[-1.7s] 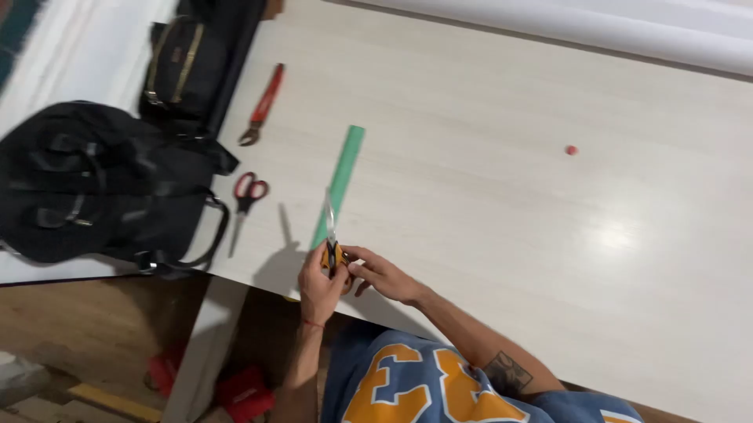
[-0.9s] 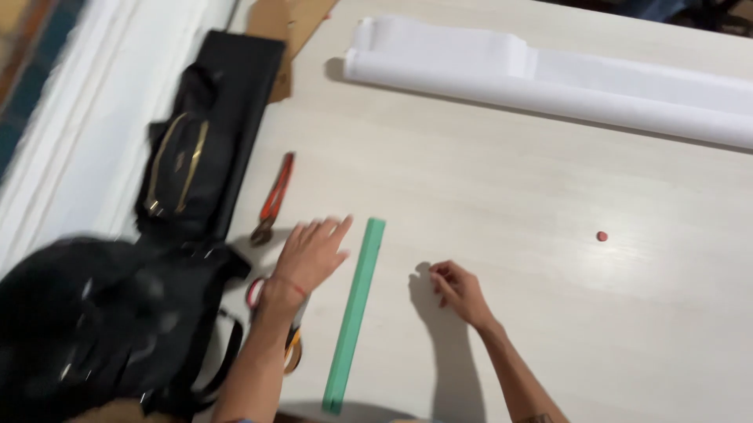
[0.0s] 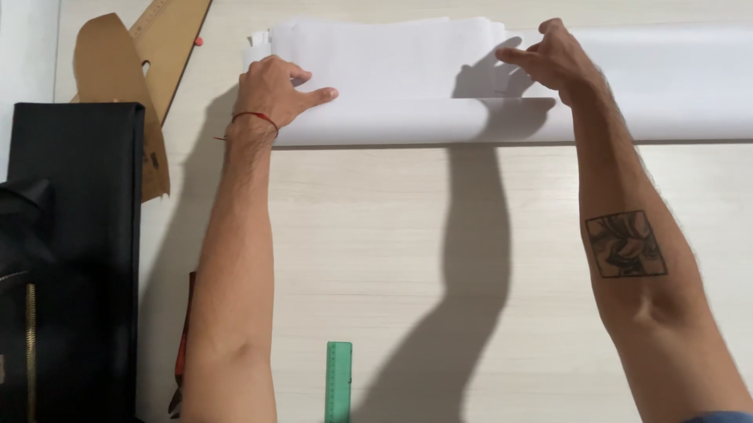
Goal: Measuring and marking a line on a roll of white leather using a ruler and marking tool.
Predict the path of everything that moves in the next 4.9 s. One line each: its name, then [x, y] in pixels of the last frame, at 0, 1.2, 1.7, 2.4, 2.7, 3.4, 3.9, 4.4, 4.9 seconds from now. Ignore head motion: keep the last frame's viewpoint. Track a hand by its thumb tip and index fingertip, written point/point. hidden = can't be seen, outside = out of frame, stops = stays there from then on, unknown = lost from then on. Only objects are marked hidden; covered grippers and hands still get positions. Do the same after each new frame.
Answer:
stack of long white strips: [382, 61] [385, 41] [455, 99] outside outside outside outside outside outside
left hand: [337, 95]/[307, 81] [376, 99]/[354, 28] [371, 83]/[410, 58] outside/[529, 416] [539, 420]/[532, 368] [561, 418]/[550, 386] [547, 376]/[540, 361] [560, 387]/[551, 347] [574, 410]/[578, 372]
right hand: [500, 51]/[546, 31] [406, 22]/[403, 29] [503, 97]/[498, 76] outside/[614, 359] [649, 403]/[714, 390] outside/[637, 409] outside/[638, 420] outside/[652, 398] [600, 412]/[673, 369]

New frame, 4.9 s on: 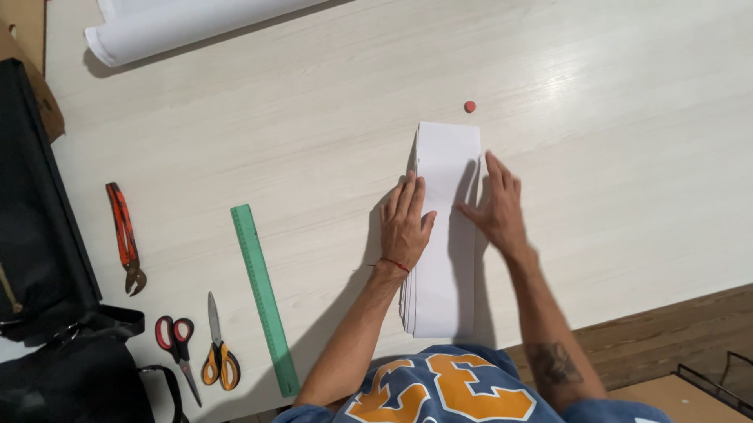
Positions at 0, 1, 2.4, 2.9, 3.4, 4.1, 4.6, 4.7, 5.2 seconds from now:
stack of long white strips: [445, 231] [447, 219] [576, 341] [540, 346] [473, 256] [475, 324] [469, 255] stops
thin bunch of white strips: hidden hidden [435, 244] [436, 203] [363, 215] [513, 277] [476, 256] stops
left hand: [434, 212]/[424, 179] [432, 171]/[419, 150] [567, 396]/[568, 361] [425, 151]/[395, 117] [337, 196]/[264, 165] [481, 278]/[459, 183] [460, 212]/[461, 176] [461, 221]/[456, 182] [476, 231]/[458, 188]
right hand: [457, 210]/[489, 152] [460, 157]/[490, 130] [570, 348]/[561, 316] [566, 343]/[562, 329] [474, 209]/[512, 192] [488, 332]/[552, 259] [484, 287]/[511, 260] [496, 276]/[519, 255] [492, 231]/[508, 201]

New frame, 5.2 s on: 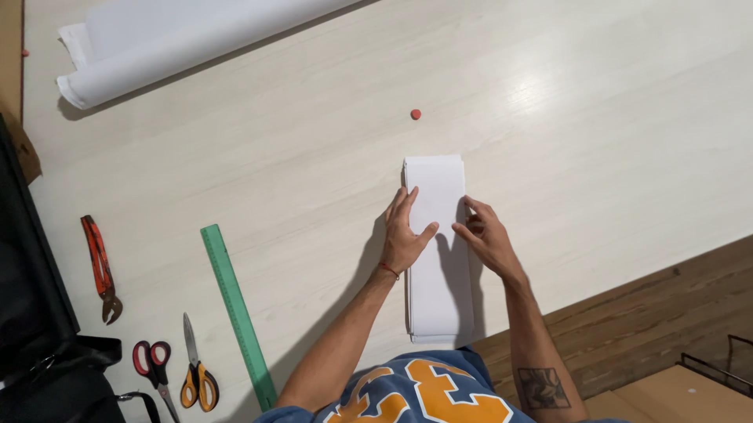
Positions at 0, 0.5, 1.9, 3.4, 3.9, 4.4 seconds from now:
stack of long white strips: [438, 249] [438, 256] [412, 242] [416, 258] stops
left hand: [436, 226]/[417, 189] [456, 199]/[448, 154] [357, 221]/[387, 185] unknown
right hand: [452, 225]/[466, 196] [443, 344]/[454, 284] [459, 319]/[451, 298] [455, 291]/[453, 248] [456, 284]/[457, 246] [461, 305]/[462, 245]

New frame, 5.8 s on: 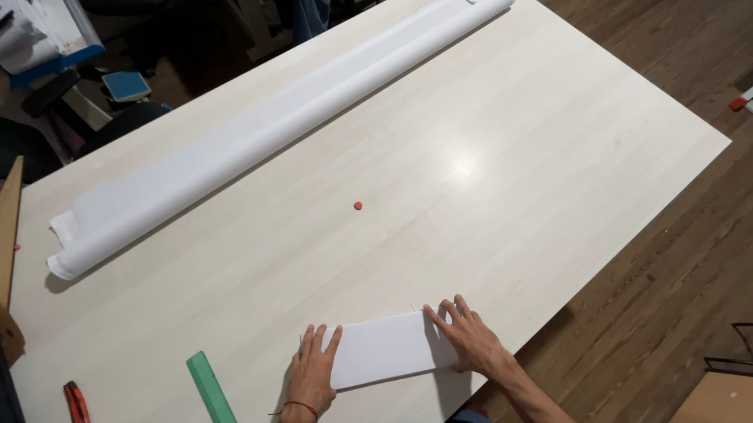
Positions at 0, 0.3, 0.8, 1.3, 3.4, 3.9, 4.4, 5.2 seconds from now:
left hand: [328, 392]/[338, 328] [316, 369]/[337, 326] [325, 352]/[332, 321] [326, 366]/[326, 329] unknown
right hand: [459, 368]/[427, 306] [456, 371]/[422, 307] [448, 376]/[424, 307] [442, 353]/[432, 301] [445, 322]/[444, 311] [448, 320]/[453, 309] [447, 328]/[443, 323] [452, 311]/[449, 299]

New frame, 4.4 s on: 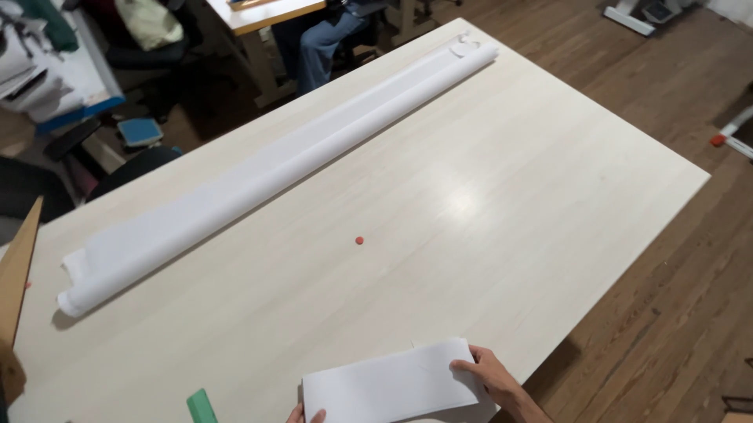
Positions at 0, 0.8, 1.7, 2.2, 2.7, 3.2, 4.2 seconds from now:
stack of long white strips: [388, 384] [395, 380] [144, 342] outside outside stops
left hand: [323, 408]/[313, 398] [322, 415]/[332, 413] outside outside outside outside outside
right hand: [450, 364]/[446, 360] [455, 347]/[452, 335] [194, 278]/[194, 255] [243, 326]/[238, 319] [322, 305]/[314, 291] outside/[588, 359] outside

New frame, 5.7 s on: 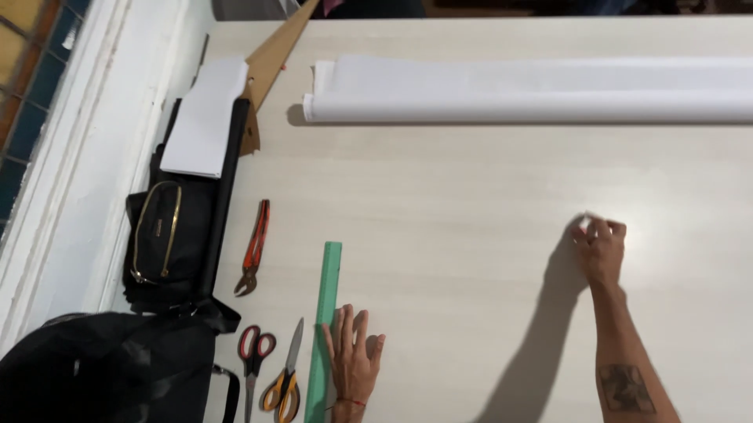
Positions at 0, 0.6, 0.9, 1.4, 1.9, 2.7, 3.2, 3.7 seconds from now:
short white strip: [382, 75] [382, 75] [387, 80] [398, 82] [458, 26] [391, 215] [206, 58] [212, 110]
small red marking chalk: [585, 230] [592, 274] [597, 282] [581, 286] [581, 257] stops
left hand: [385, 336]/[366, 309] [455, 114]/[453, 85] [428, 105]/[444, 72] [428, 107]/[439, 71] [466, 20]/[437, 0] [369, 250]/[359, 215] [199, 126]/[188, 108] [193, 152]/[183, 135]
right hand: [576, 229]/[589, 217] [570, 270]/[574, 273] [576, 276]/[575, 289] [568, 282]/[569, 292] [554, 264]/[571, 251] [415, 175]/[442, 146] [290, 96]/[319, 77] [368, 165]/[378, 148]

